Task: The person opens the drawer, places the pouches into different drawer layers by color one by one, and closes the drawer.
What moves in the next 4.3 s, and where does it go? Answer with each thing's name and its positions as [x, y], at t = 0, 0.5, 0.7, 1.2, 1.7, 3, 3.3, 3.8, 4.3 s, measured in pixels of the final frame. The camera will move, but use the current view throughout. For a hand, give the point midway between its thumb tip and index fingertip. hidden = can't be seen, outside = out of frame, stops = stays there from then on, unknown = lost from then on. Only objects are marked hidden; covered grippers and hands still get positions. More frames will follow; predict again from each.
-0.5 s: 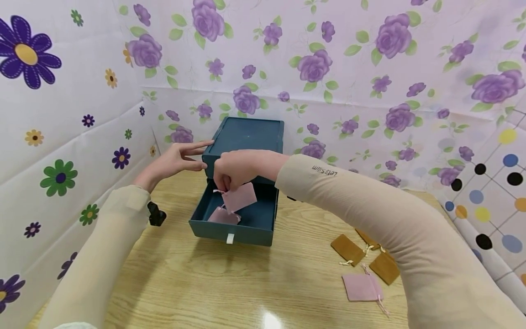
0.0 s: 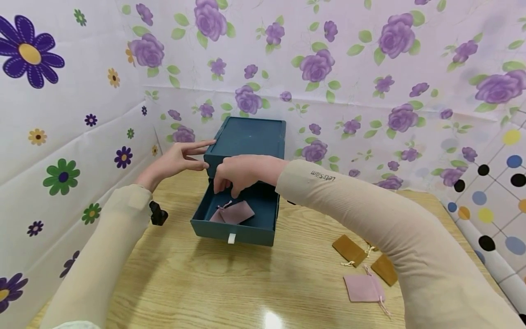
right hand: [222, 195] [222, 193] [224, 188] [259, 174] [313, 190] [361, 272] [364, 277] [365, 279] [368, 275]

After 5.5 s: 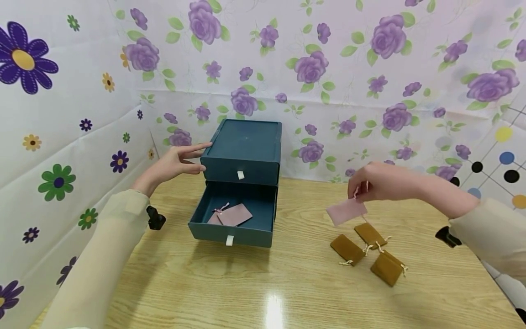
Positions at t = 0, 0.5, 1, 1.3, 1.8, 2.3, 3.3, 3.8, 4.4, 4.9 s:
pink drawstring pouch: [346, 211] [329, 191] [311, 180] [292, 179] [268, 180] [253, 186] [234, 204] [234, 206] [232, 211] [232, 211]
right hand: [348, 201] [332, 180] [311, 168] [293, 166] [267, 166] [250, 172] [229, 189] [230, 193] [222, 193] [223, 191]

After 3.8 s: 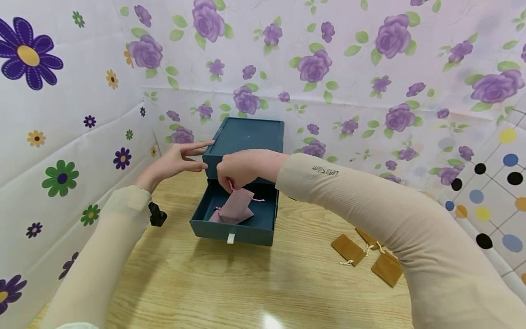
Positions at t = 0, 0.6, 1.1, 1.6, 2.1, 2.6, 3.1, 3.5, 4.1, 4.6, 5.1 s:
teal drawer with white tab: [236, 217] [236, 217] [236, 217] [236, 217] [236, 217] [236, 217] [236, 217] [236, 217] [236, 216] [238, 206] [240, 199]
right hand: [232, 191] [224, 191] [225, 189] [229, 198] [226, 217] [227, 239] [230, 242] [229, 241] [230, 237] [231, 226] [234, 216]

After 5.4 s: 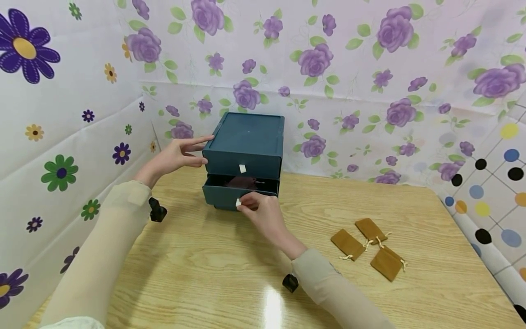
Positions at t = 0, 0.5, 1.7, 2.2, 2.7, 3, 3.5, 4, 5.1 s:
right hand: [236, 204] [238, 197] [239, 191] [242, 194] [244, 208] [243, 208] [243, 208] [242, 208] [237, 224]

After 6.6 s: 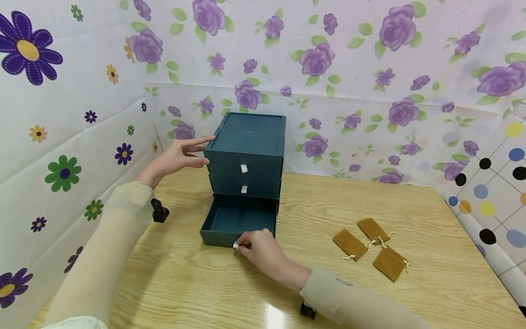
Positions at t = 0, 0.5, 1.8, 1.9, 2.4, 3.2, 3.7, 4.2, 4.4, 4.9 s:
right hand: [234, 244] [230, 255] [254, 229] [261, 224] [305, 209] [342, 226] [344, 235] [343, 237] [343, 238] [344, 242]

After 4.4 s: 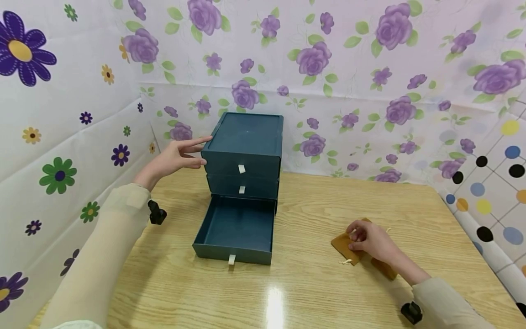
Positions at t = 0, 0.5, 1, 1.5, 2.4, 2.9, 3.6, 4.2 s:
brown drawstring pouch: [348, 248] [348, 250] [347, 251] [338, 229] [287, 203] [255, 211] [234, 223] [228, 229]
right hand: [342, 237] [342, 241] [341, 237] [331, 218] [282, 191] [248, 200] [224, 214] [219, 219]

